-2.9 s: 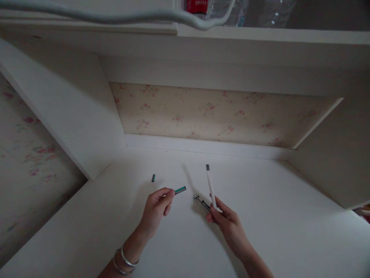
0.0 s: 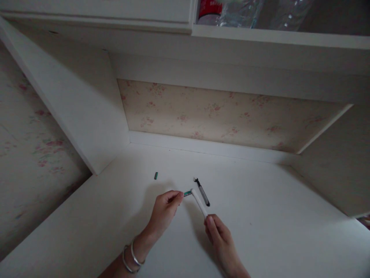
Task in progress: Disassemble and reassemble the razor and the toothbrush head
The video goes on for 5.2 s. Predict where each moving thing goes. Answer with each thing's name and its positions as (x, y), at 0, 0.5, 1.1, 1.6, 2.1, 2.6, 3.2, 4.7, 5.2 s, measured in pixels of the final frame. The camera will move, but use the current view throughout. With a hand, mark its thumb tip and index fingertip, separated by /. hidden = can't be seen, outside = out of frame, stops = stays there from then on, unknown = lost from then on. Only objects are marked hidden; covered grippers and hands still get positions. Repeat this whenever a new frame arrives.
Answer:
white toothbrush: (201, 208) (197, 210) (197, 210) (194, 210) (198, 208) (194, 211) (197, 209) stops
right hand: (208, 218)/(207, 230) (204, 220)/(205, 234) (202, 220)/(202, 233) (200, 220)/(199, 232) (203, 219)/(202, 231) (202, 219)/(199, 228) (203, 218)/(201, 229) stops

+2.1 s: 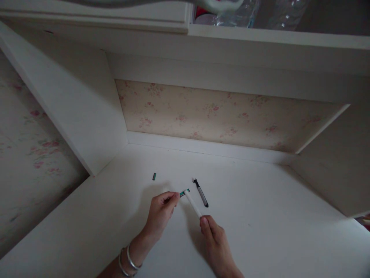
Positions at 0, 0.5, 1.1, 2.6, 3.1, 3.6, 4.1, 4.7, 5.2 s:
white toothbrush: (196, 209) (192, 213) (195, 210) (194, 210) (194, 210) (197, 209) (241, 199) (264, 204) (264, 206)
right hand: (202, 220)/(200, 233) (200, 221)/(197, 229) (201, 220)/(199, 230) (202, 220)/(200, 230) (204, 220)/(199, 228) (204, 218)/(201, 227) (246, 206)/(243, 202) (267, 208)/(265, 208) (265, 207)/(270, 206)

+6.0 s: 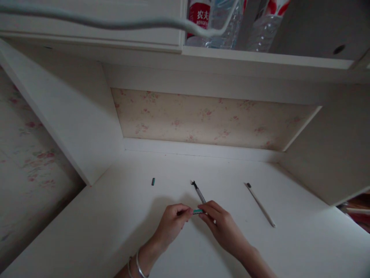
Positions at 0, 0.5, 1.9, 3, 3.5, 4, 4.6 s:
green and black razor cartridge: (198, 212) (209, 215) (255, 192) (271, 199) stops
green and black razor cartridge: (153, 181) (153, 181) (153, 181) (157, 181) (191, 195) (184, 194) (189, 198)
black and silver razor handle: (199, 194) (199, 194) (199, 194) (201, 193) (204, 192) (205, 203) (199, 222)
left hand: (193, 208)/(191, 220) (198, 212)/(196, 225) (181, 197)/(183, 200) (159, 185)/(160, 180) (186, 197)/(190, 193) (179, 195)/(185, 192) (184, 200)/(191, 198)
right hand: (204, 215)/(196, 210) (215, 218)/(208, 216) (253, 194)/(252, 191) (200, 194)/(202, 188) (205, 193)/(202, 192) (203, 204)/(197, 202) (198, 209)/(194, 224)

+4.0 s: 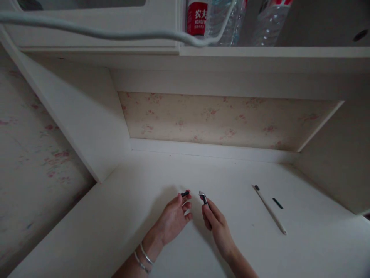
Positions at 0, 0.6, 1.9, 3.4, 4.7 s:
green and black razor cartridge: (185, 194) (190, 199) (193, 202) (196, 204) (196, 205)
black and silver razor handle: (206, 204) (199, 223) (200, 223) (207, 224) (206, 225)
left hand: (181, 195)/(187, 192) (185, 200)/(193, 199) (188, 204)/(196, 201) (191, 209)/(196, 199) (189, 210)/(195, 201)
right hand: (205, 205)/(199, 203) (198, 210)/(195, 225) (199, 209)/(196, 224) (202, 208)/(198, 223) (202, 211)/(199, 229)

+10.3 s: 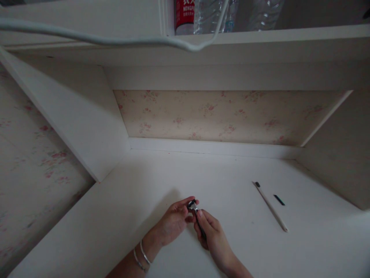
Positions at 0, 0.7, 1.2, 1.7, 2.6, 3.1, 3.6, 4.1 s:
black and silver razor handle: (199, 223) (200, 224) (200, 225) (200, 224) (198, 216) (197, 215) (198, 222) (202, 226)
left hand: (187, 209)/(192, 198) (186, 209)/(192, 199) (186, 208)/(192, 199) (186, 210)/(191, 199) (190, 216)/(195, 210) (188, 210)/(192, 202) stops

